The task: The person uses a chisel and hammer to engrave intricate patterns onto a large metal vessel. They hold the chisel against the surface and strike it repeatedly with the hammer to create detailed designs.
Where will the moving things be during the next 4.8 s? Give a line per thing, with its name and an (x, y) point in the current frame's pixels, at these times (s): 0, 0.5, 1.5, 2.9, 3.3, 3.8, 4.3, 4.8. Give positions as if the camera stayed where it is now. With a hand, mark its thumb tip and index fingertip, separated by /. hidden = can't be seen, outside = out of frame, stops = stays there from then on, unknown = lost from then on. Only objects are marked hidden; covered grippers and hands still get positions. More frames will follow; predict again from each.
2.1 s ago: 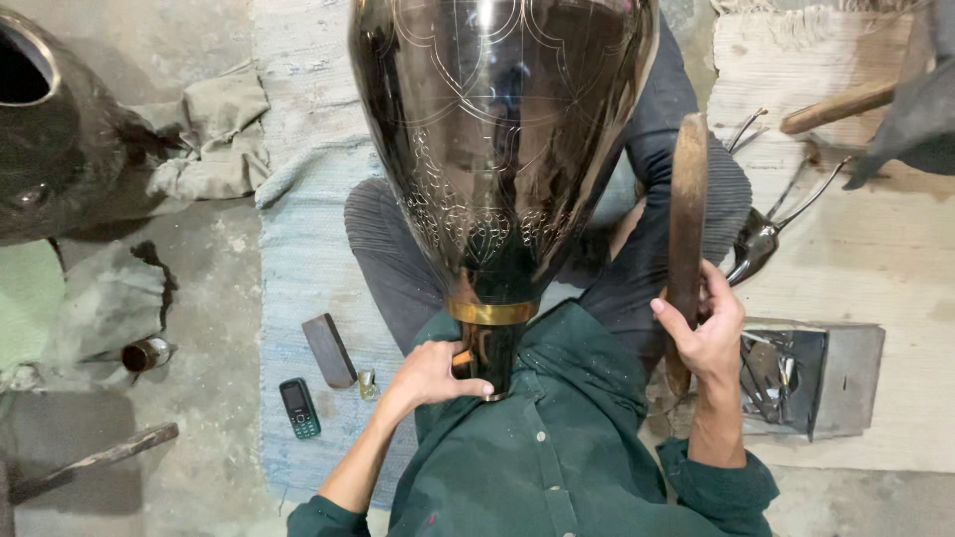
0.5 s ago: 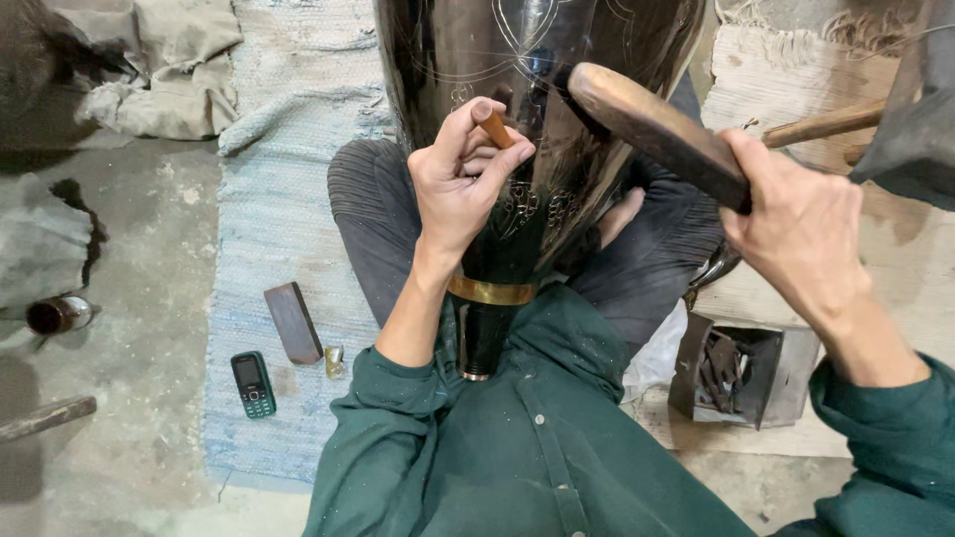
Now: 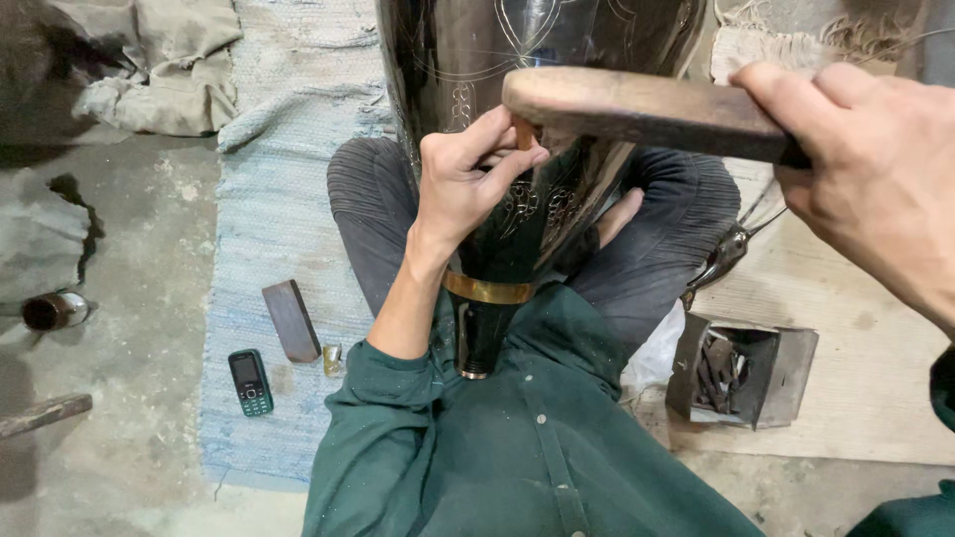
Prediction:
orange-handled chisel: (524, 137) (525, 142) hidden hidden hidden (552, 134) (575, 141) (591, 154)
flat wooden mallet stick: (709, 122) (723, 119) (573, 104) (650, 88) (623, 115) (784, 109) (728, 160) (765, 201)
left hand: (541, 150)/(530, 110) (533, 158)/(526, 118) (501, 157)/(474, 145) (523, 145)/(512, 136) (515, 155)/(489, 144) (559, 155)/(569, 108) (578, 164)/(584, 125) (577, 177)/(607, 140)
right hand: (774, 154)/(749, 82) (760, 145)/(746, 85) (666, 104)/(609, 42) (729, 68)/(680, 20) (735, 84)/(665, 42) (789, 154)/(817, 104) (758, 189)/(760, 142) (734, 217)/(776, 186)

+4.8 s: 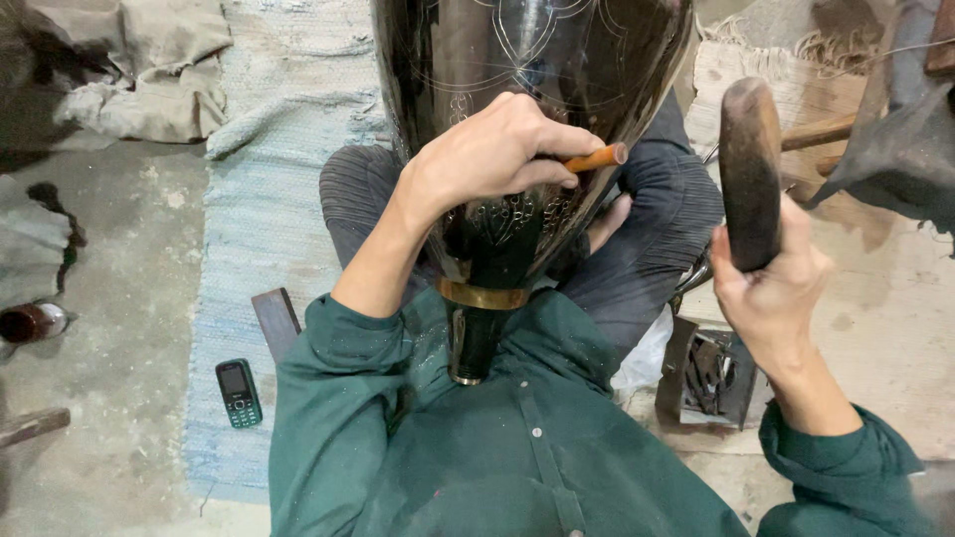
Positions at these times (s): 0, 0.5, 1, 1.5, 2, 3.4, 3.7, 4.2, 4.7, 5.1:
orange-handled chisel: (588, 161) (534, 144) (527, 142) (515, 143) (504, 144) (588, 183) (473, 123) (493, 161) (479, 166) (481, 172)
flat wooden mallet stick: (751, 209) (706, 193) (714, 114) (603, 126) (707, 138) (716, 247) (722, 239) (704, 158) (624, 131) (563, 145)
left hand: (574, 183)/(604, 147) (540, 166)/(552, 115) (534, 163)/(532, 121) (504, 163)/(482, 150) (522, 153)/(513, 118) (576, 200)/(616, 168) (496, 123)/(480, 87) (509, 171)/(490, 130) (505, 168)/(484, 155) (501, 176)/(478, 178)
right hand: (722, 224)/(761, 195) (719, 218)/(723, 170) (743, 158)/(741, 102) (698, 112)/(623, 49) (769, 174)/(752, 108) (709, 255)/(735, 224) (695, 247)/(729, 202) (730, 192)/(729, 127) (735, 139)/(645, 80) (674, 164)/(573, 105)

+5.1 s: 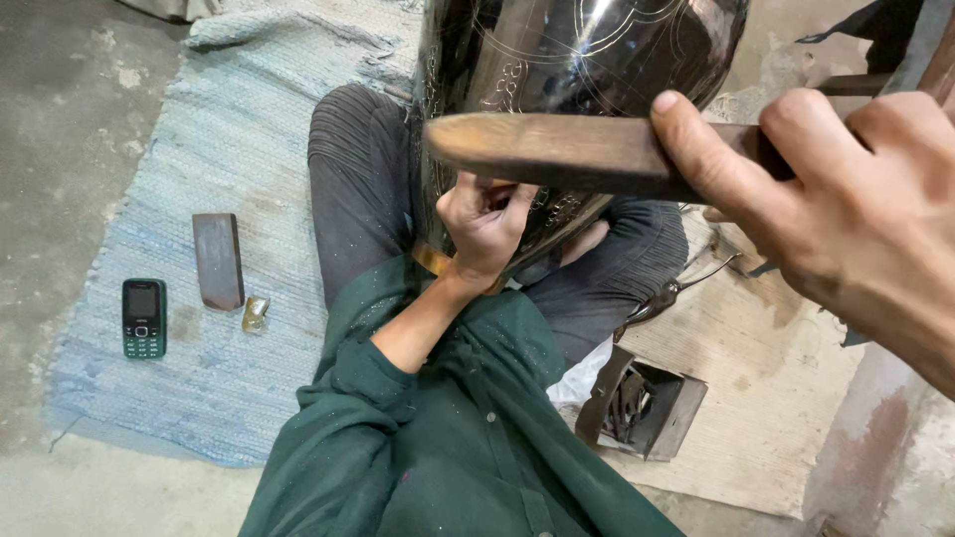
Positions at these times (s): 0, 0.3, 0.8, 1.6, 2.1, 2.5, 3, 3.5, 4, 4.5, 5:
orange-handled chisel: (516, 165) (516, 169) (514, 175) (547, 166) (571, 160) (610, 160) (615, 163) (531, 104) (680, 135) (692, 146) (707, 173)
flat wooden mallet stick: (642, 158) (617, 164) (675, 170) (673, 157) (726, 167) (758, 200) (772, 204) (739, 287) (677, 267) (840, 245) (756, 279)
left hand: (534, 175)/(511, 170) (527, 177)/(520, 176) (543, 179)/(525, 176) (540, 157)/(522, 141) (584, 168)/(579, 159) (607, 179)/(622, 140) (615, 183)/(631, 138) (557, 121)/(547, 92) (672, 159)/(710, 109) (672, 170)/(725, 120) (682, 191)/(745, 159)
right hand: (742, 202)/(670, 122) (724, 193)/(648, 114) (767, 210)/(703, 131) (804, 185)/(740, 96) (812, 210)/(810, 144) (809, 260)/(820, 189) (804, 249)/(842, 189) (697, 280)/(727, 279) (635, 299)/(649, 287) (768, 272)/(803, 255) (715, 289)/(741, 286)

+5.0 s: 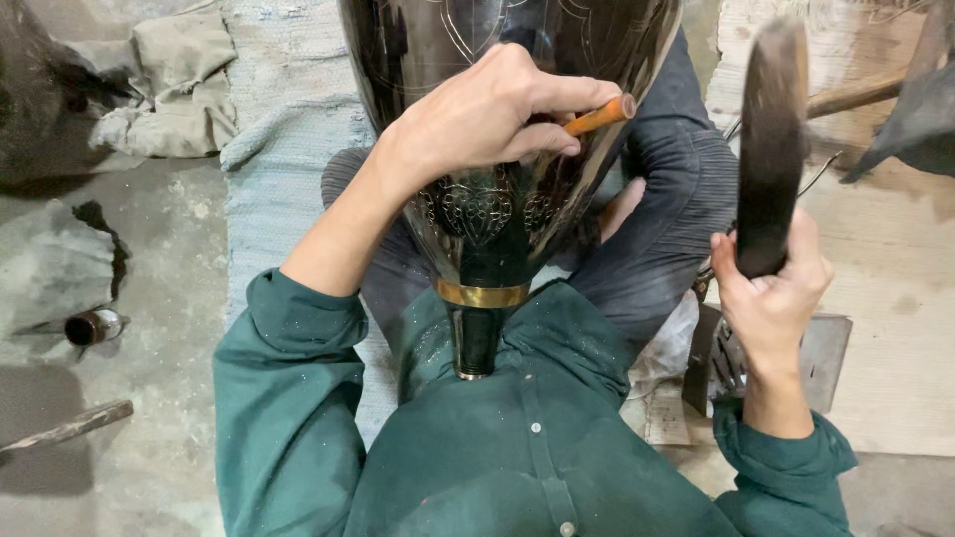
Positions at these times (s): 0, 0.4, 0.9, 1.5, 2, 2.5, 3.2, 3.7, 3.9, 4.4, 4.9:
orange-handled chisel: (591, 121) (600, 139) (596, 162) (585, 126) (529, 95) (509, 110) hidden hidden hidden (562, 115) (593, 117)
flat wooden mallet stick: (766, 201) (694, 226) (728, 252) (686, 258) (724, 163) (717, 73) (702, 97) (669, 152) (679, 155) (687, 211) (769, 194)
left hand: (577, 150)/(623, 89) (576, 164)/(627, 116) (571, 174)/(633, 148) (574, 149)/(624, 111) (543, 115)/(535, 59) (529, 118)/(506, 99) (520, 134)/(501, 129) (503, 154)/(495, 129) (507, 145)/(495, 131) (567, 143)/(575, 79) (583, 147)/(618, 95)
right hand: (716, 228)/(747, 216) (684, 256)/(715, 220) (664, 270)/(700, 258) (664, 283)/(694, 257) (754, 208)/(758, 157) (828, 90)/(817, 41) (806, 97)/(788, 45) (828, 146)/(788, 101) (820, 152)/(786, 119) (657, 246)/(680, 244) (693, 235)/(717, 234)

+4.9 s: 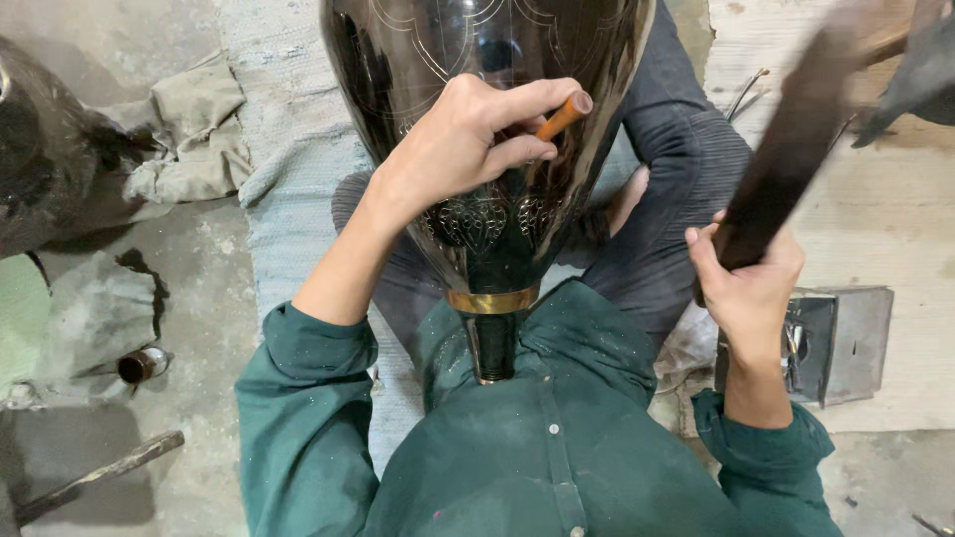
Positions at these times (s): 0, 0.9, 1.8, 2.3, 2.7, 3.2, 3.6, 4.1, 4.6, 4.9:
orange-handled chisel: (557, 122) (583, 161) (562, 163) (481, 134) (483, 138) hidden hidden hidden hidden hidden
flat wooden mallet stick: (773, 172) (713, 227) (664, 233) (672, 171) (644, 104) (594, 103) (512, 139) (528, 172) (544, 155) (532, 178)
left hand: (554, 152)/(575, 99) (568, 182)/(620, 140) (547, 184)/(591, 145) (503, 137)/(472, 95) (497, 140)/(487, 132) (487, 150)/(470, 139) (480, 169)/(466, 162) (490, 189)/(468, 172) (483, 179)/(472, 169) (508, 187)/(486, 169)
right hand: (696, 224)/(722, 220) (665, 256)/(688, 248) (650, 260)/(673, 245) (683, 210)/(693, 149) (761, 122)/(740, 61) (717, 76)/(656, 37) (677, 102)/(608, 32) (693, 139)/(615, 71) (662, 120)/(602, 79) (659, 127)/(605, 84)

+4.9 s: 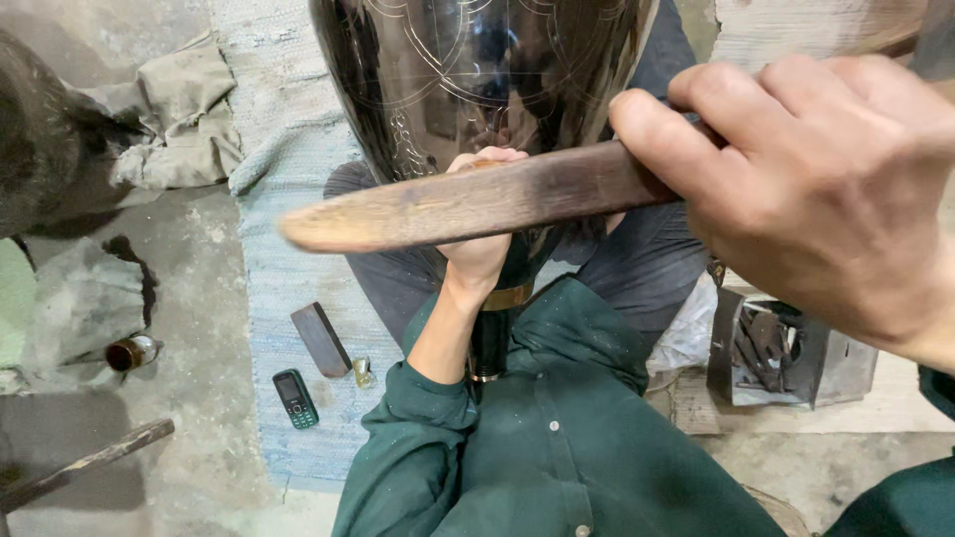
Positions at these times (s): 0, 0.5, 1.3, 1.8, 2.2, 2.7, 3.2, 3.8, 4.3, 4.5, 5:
orange-handled chisel: hidden (427, 135) (566, 149) (560, 136) (493, 133) (534, 139) (531, 122) (552, 135) (578, 164) (589, 181) (585, 178)
flat wooden mallet stick: (552, 186) (775, 154) (766, 198) (722, 193) (711, 94) (699, 152) (741, 125) (745, 138) (702, 220) (669, 255) (723, 248)
left hand: (518, 187)/(497, 168) (464, 145)/(432, 112) (554, 168)/(597, 121) (555, 159)/(581, 108) (515, 140)/(493, 103) (537, 164)/(544, 116) (540, 142)/(538, 90) (557, 162)/(564, 110) (578, 181)/(611, 141) (569, 195)/(607, 171) (573, 195)/(607, 162)
right hand: (688, 139)/(635, 93) (690, 210)/(709, 210) (686, 228)/(716, 224) (723, 217)/(756, 191) (761, 154)/(756, 94) (764, 197)/(780, 142) (777, 170)/(790, 114) (763, 181)/(798, 126) (712, 246)/(747, 221) (665, 275)/(692, 258) (669, 269)/(700, 250)

